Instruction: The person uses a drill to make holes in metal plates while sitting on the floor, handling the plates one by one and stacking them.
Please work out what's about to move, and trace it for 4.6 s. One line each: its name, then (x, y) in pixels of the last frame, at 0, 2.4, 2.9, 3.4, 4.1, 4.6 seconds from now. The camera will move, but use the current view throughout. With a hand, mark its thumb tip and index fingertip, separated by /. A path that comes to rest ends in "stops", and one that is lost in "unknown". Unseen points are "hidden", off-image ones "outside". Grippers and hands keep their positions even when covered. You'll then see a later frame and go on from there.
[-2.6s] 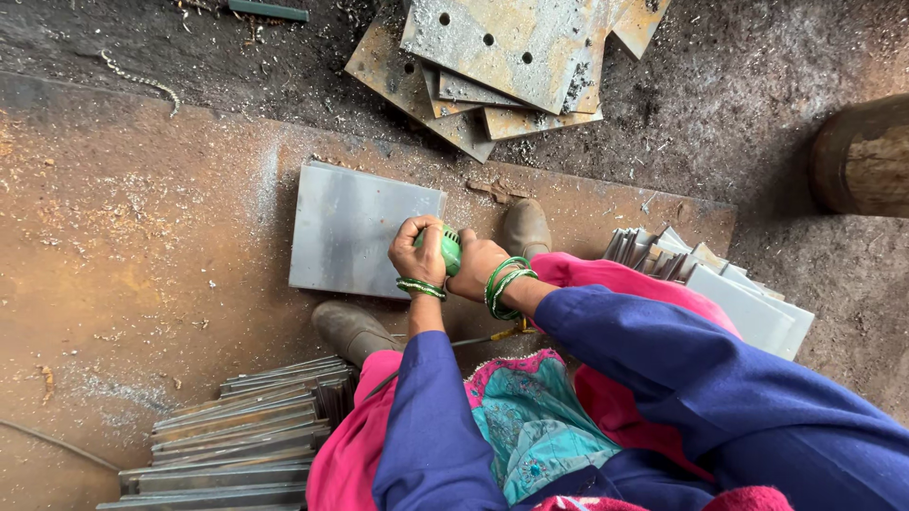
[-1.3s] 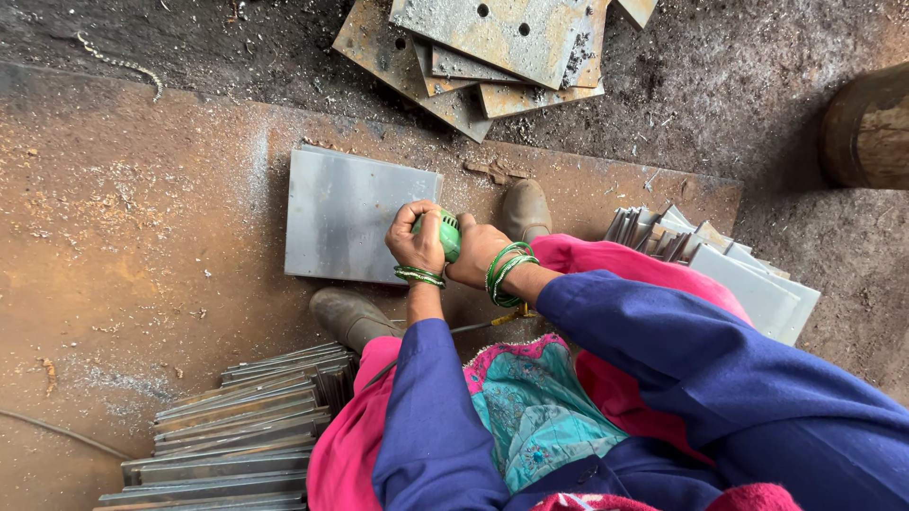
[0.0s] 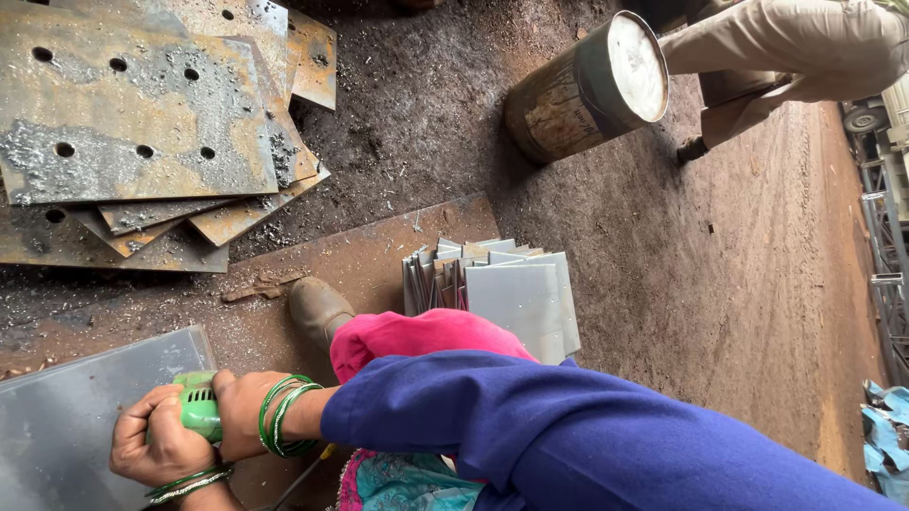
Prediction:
green corded electric drill: (199, 409) (201, 400) (200, 400) (207, 399) (206, 389) (247, 362)
left hand: (169, 410)/(177, 395) (176, 404)/(184, 389) (172, 401)/(184, 392) (179, 399)/(191, 391) (177, 374)/(186, 378) (231, 340)/(218, 327)

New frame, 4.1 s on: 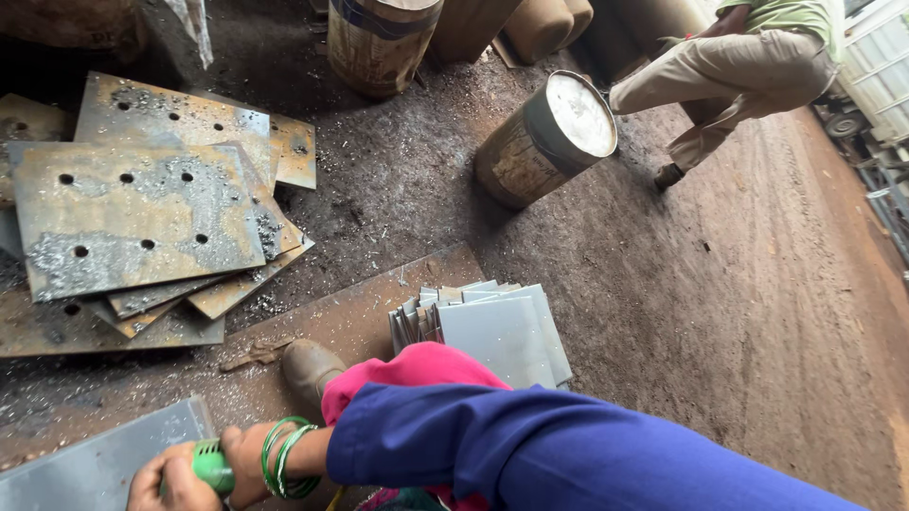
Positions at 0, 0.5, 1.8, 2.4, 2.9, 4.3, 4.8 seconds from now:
green corded electric drill: (212, 467) (249, 432) (229, 441) (230, 440) (227, 442) (227, 452) (223, 464)
left hand: (183, 456)/(192, 459) (232, 410)/(219, 399) (237, 404)/(232, 390) (235, 402)/(230, 386) (231, 400)/(229, 385) (234, 404)/(234, 392) (198, 450)/(189, 453)
right hand: (237, 505)/(245, 445) (269, 476)/(275, 460) (290, 428)/(278, 404) (287, 428)/(277, 400) (281, 432)/(270, 404) (275, 453)/(264, 420) (240, 492)/(238, 446)

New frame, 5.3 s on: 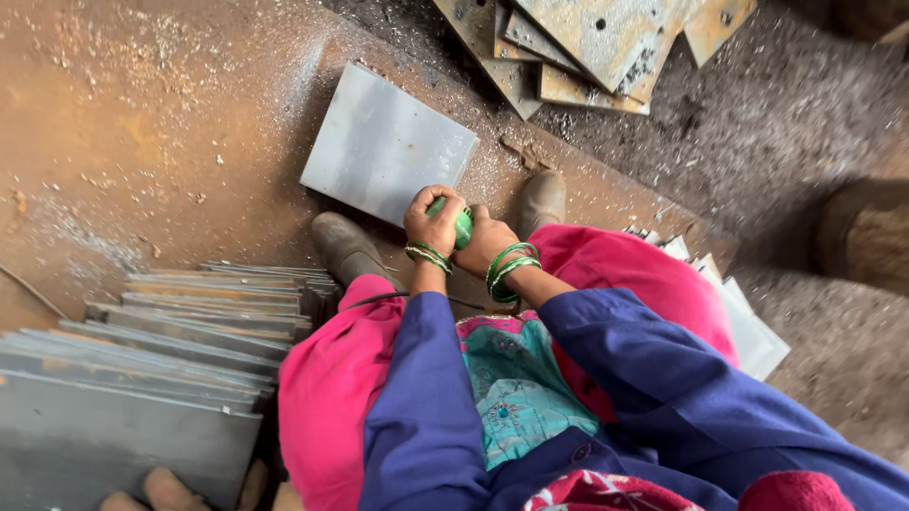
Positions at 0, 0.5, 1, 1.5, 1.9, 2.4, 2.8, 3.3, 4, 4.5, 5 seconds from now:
left hand: (457, 198)/(453, 197) (448, 205)/(444, 200) (438, 209)/(437, 201) stops

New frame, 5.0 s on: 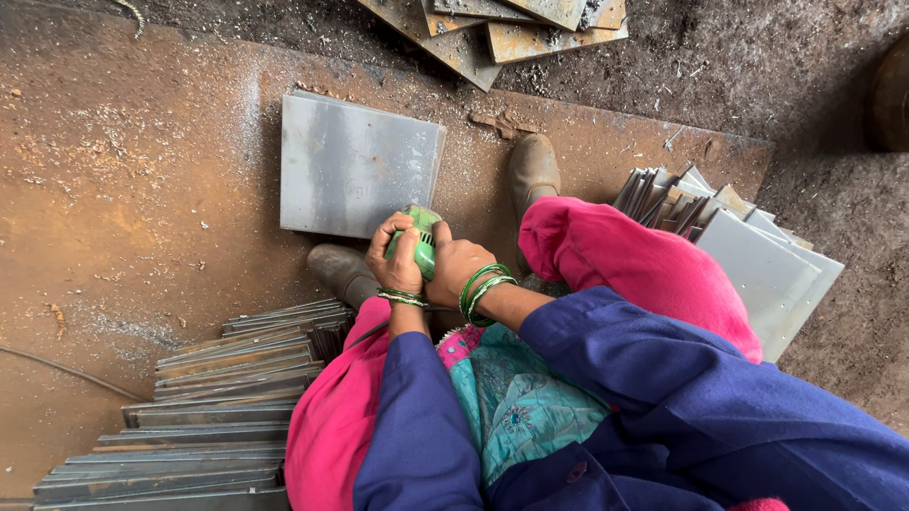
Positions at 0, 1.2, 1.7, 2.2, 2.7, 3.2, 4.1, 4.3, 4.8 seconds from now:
green corded electric drill: (423, 238) (424, 238) (427, 236) (450, 225) (445, 210) (390, 195) (389, 167) stops
left hand: (412, 232)/(408, 226) (413, 230)/(409, 225) (416, 228)/(413, 224) (440, 203)/(430, 197) (527, 186)/(510, 158) (424, 155)/(415, 138) (397, 136)/(385, 117) (395, 135)/(386, 116) (396, 126)/(385, 108)
right hand: (430, 284)/(444, 229) (429, 283)/(444, 226) (429, 281)/(447, 225) (454, 252)/(473, 218) (501, 256)/(497, 231) (444, 221)/(441, 194) (457, 174)/(455, 151) (455, 174)/(450, 149) (462, 168)/(458, 145)

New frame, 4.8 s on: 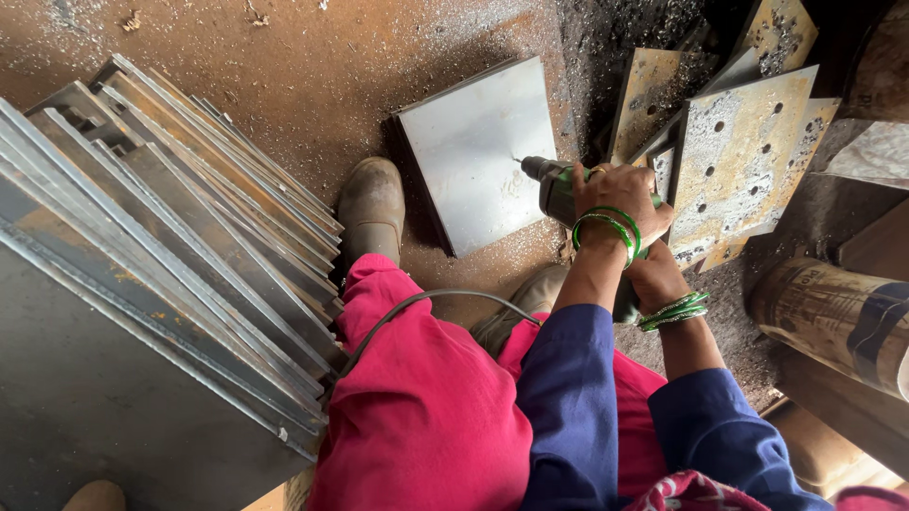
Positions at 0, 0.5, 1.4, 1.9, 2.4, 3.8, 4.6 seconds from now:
left hand: (665, 209)/(646, 182) (662, 208)/(647, 180) (665, 206)/(648, 177) (663, 207)/(647, 179) (661, 208)/(644, 180) (643, 207)/(626, 199) (583, 174)/(575, 170)
right hand: (612, 258)/(610, 238) (616, 259)/(612, 240) (615, 257)/(611, 237) (615, 258)/(611, 238) (614, 257)/(611, 232) (583, 248)/(592, 224) (536, 234)/(565, 203)

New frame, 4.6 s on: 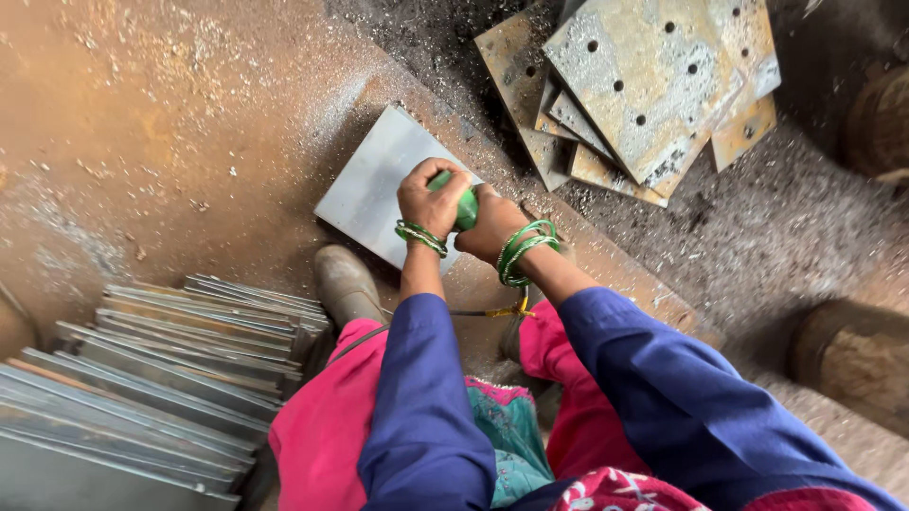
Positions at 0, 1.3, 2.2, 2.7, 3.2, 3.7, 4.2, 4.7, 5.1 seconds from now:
green corded electric drill: (459, 203) (449, 209) (471, 188) stops

